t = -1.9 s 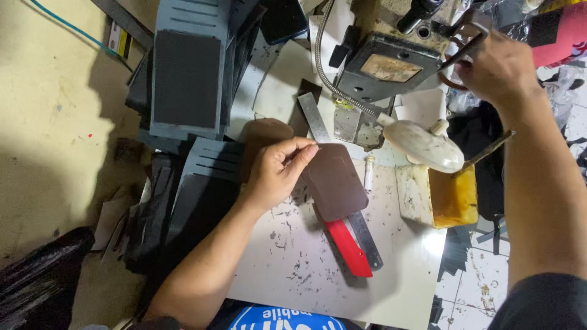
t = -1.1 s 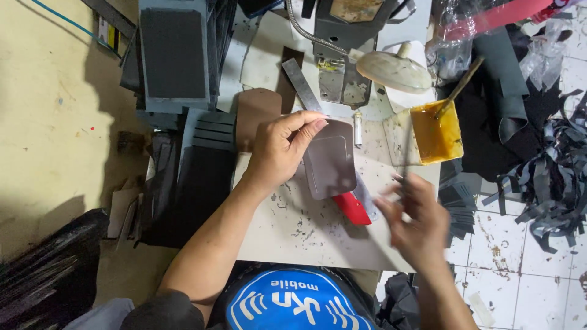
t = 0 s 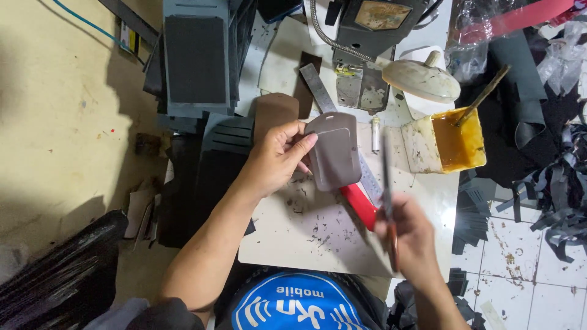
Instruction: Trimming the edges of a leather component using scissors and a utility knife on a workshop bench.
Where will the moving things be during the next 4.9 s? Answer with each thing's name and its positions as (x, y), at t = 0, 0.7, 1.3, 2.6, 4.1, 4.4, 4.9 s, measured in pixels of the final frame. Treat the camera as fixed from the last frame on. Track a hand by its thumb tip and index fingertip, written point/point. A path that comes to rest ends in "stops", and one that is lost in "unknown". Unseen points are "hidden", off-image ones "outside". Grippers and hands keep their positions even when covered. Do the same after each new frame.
dark brown leather tag with slot and window outline: (333, 151) (352, 164) (358, 163) (352, 181) (350, 176) (344, 171) (351, 174)
orange-handled scissors: (389, 209) (353, 255) (353, 252) (348, 252) (349, 253) (356, 278) (349, 264)
left hand: (316, 138)/(322, 141) (329, 154)/(333, 152) (329, 160)/(330, 156) (331, 164)/(324, 184) (331, 162)/(326, 182) (325, 156)/(319, 174) (329, 163)/(320, 178)
right hand: (373, 224)/(378, 204) (343, 262)/(339, 238) (343, 263)/(340, 237) (348, 266)/(330, 252) (351, 270)/(332, 254) (355, 294)/(335, 280) (345, 276)/(329, 259)

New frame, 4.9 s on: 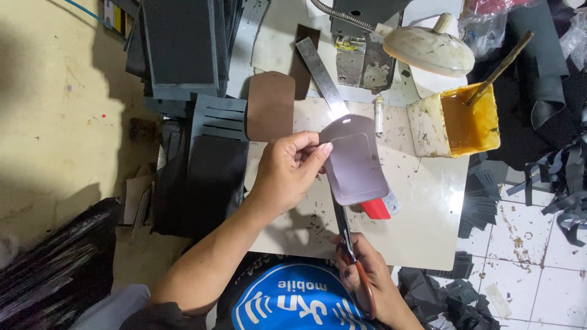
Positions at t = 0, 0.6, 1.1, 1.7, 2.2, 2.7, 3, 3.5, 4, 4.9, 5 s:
dark brown leather tag with slot and window outline: (354, 159) (363, 163) (370, 143) (365, 135) (362, 135) (365, 145) (366, 145) (366, 147) (365, 147) stops
orange-handled scissors: (351, 252) (351, 251) (356, 238) (348, 228) (347, 230) (348, 225) (348, 224) (347, 223) (345, 224) stops
left hand: (330, 148)/(321, 164) (334, 160)/(341, 152) (343, 165)/(346, 139) (343, 151)/(348, 116) (337, 154)/(345, 113) (344, 164)/(351, 126) (346, 165)/(352, 125) (343, 156)/(351, 129) (341, 154)/(350, 128) (335, 143)/(342, 129) (334, 144)/(341, 129)
right hand: (347, 266)/(331, 247) (345, 267)/(337, 238) (348, 247)/(342, 224) (341, 238)/(335, 225) (339, 240)/(333, 219) (340, 233)/(333, 213) (339, 235)/(331, 214) (344, 235)/(327, 214) (339, 238)/(325, 220) (344, 225)/(324, 215) (344, 226)/(325, 216)

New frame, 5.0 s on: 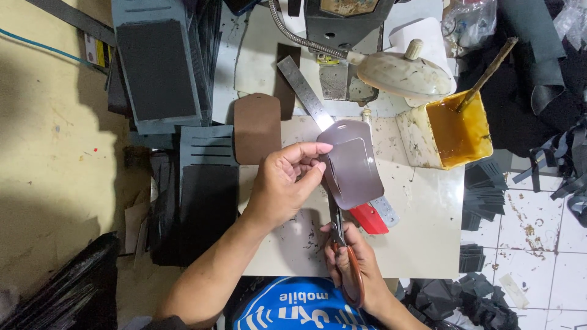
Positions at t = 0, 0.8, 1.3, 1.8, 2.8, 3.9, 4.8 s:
dark brown leather tag with slot and window outline: (351, 163) (349, 168) (355, 172) (348, 161) (335, 154) (333, 123) (329, 120)
orange-handled scissors: (339, 238) (343, 239) (346, 240) (342, 241) (368, 232) (361, 228) (363, 227)
left hand: (323, 165)/(330, 149) (322, 170)/(329, 147) (327, 174)/(334, 149) (318, 163)/(325, 138) (315, 144)/(324, 126) (318, 148)/(311, 133) (314, 148)/(299, 142)
right hand: (340, 247)/(321, 234) (338, 251)/(329, 239) (343, 251)/(327, 235) (341, 254)/(323, 240) (370, 239)/(350, 237) (355, 239)/(344, 233) (359, 236)/(345, 228)

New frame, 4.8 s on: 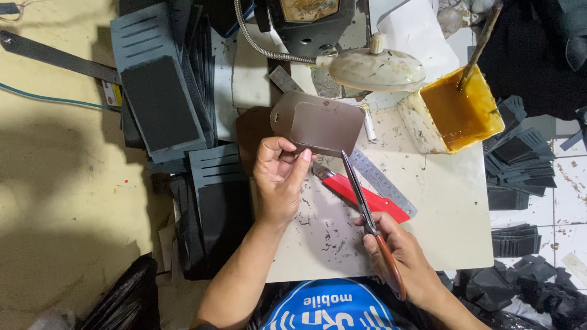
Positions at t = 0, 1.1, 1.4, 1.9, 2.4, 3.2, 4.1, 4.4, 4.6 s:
dark brown leather tag with slot and window outline: (318, 124) (323, 126) (326, 130) (330, 148) (331, 149) (333, 146) (331, 158) (329, 145) (332, 143)
orange-handled scissors: (371, 225) (372, 225) (373, 225) (376, 223) (371, 225) (365, 228) (384, 158) (373, 144) (376, 141)
left hand: (307, 153)/(292, 150) (312, 154)/(297, 152) (313, 156)/(300, 150) (310, 156)/(298, 142) (310, 154)/(298, 140) (313, 153)/(296, 138) (309, 148)/(307, 125) (309, 140)/(303, 110) (310, 144)/(304, 112)
right hand: (366, 235)/(354, 227) (366, 235)/(355, 228) (367, 236)/(355, 226) (370, 233)/(359, 224) (364, 234)/(354, 227) (358, 234)/(348, 229) (370, 158)/(368, 153) (352, 143)/(357, 145) (359, 141)/(363, 144)

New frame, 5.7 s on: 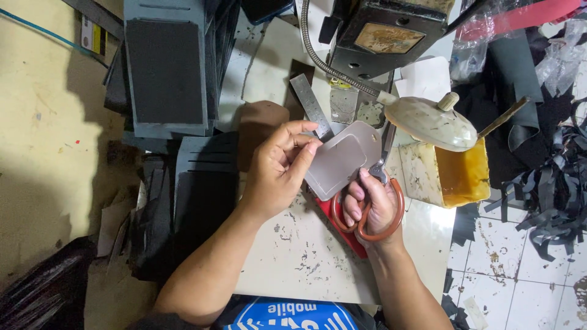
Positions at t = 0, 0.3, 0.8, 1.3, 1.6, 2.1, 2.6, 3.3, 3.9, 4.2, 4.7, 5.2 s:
dark brown leather tag with slot and window outline: (341, 159) (340, 159) (335, 167) (330, 171) stops
left hand: (311, 147)/(315, 126) (325, 160)/(319, 128) (319, 155)/(320, 136) (321, 159)/(325, 143) (322, 158)/(326, 147) (322, 161)/(327, 149) (322, 162)/(324, 145) (324, 162)/(324, 145) (323, 162)/(324, 143) (325, 163)/(325, 142) (325, 164)/(325, 142) (318, 149)/(322, 138)

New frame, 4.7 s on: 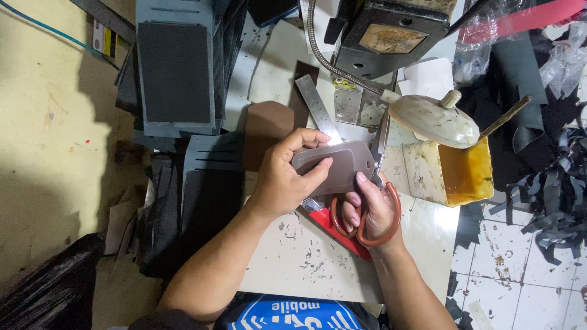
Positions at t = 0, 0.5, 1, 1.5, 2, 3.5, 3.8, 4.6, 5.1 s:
dark brown leather tag with slot and window outline: (333, 169) (333, 169) (333, 169) (333, 168) (333, 167) (332, 162) (338, 144) stops
orange-handled scissors: (374, 179) (375, 180) (375, 178) (374, 177) (375, 176) (387, 165) (386, 164) (394, 163) (391, 163)
left hand: (327, 160)/(327, 139) (320, 144)/(325, 135) (316, 143)/(323, 134) (318, 144)/(324, 135) (315, 140)/(325, 134) (328, 150)/(328, 137) (323, 141)/(319, 129) (311, 141)/(321, 130) (304, 140)/(312, 136)
right hand: (358, 173)/(359, 172) (360, 172)/(359, 173) (360, 175)/(358, 175) (358, 175)/(358, 174) (360, 174)/(357, 171) (375, 165)/(370, 161) (363, 167)/(369, 156) (362, 166)/(379, 154) (361, 166)/(377, 152)

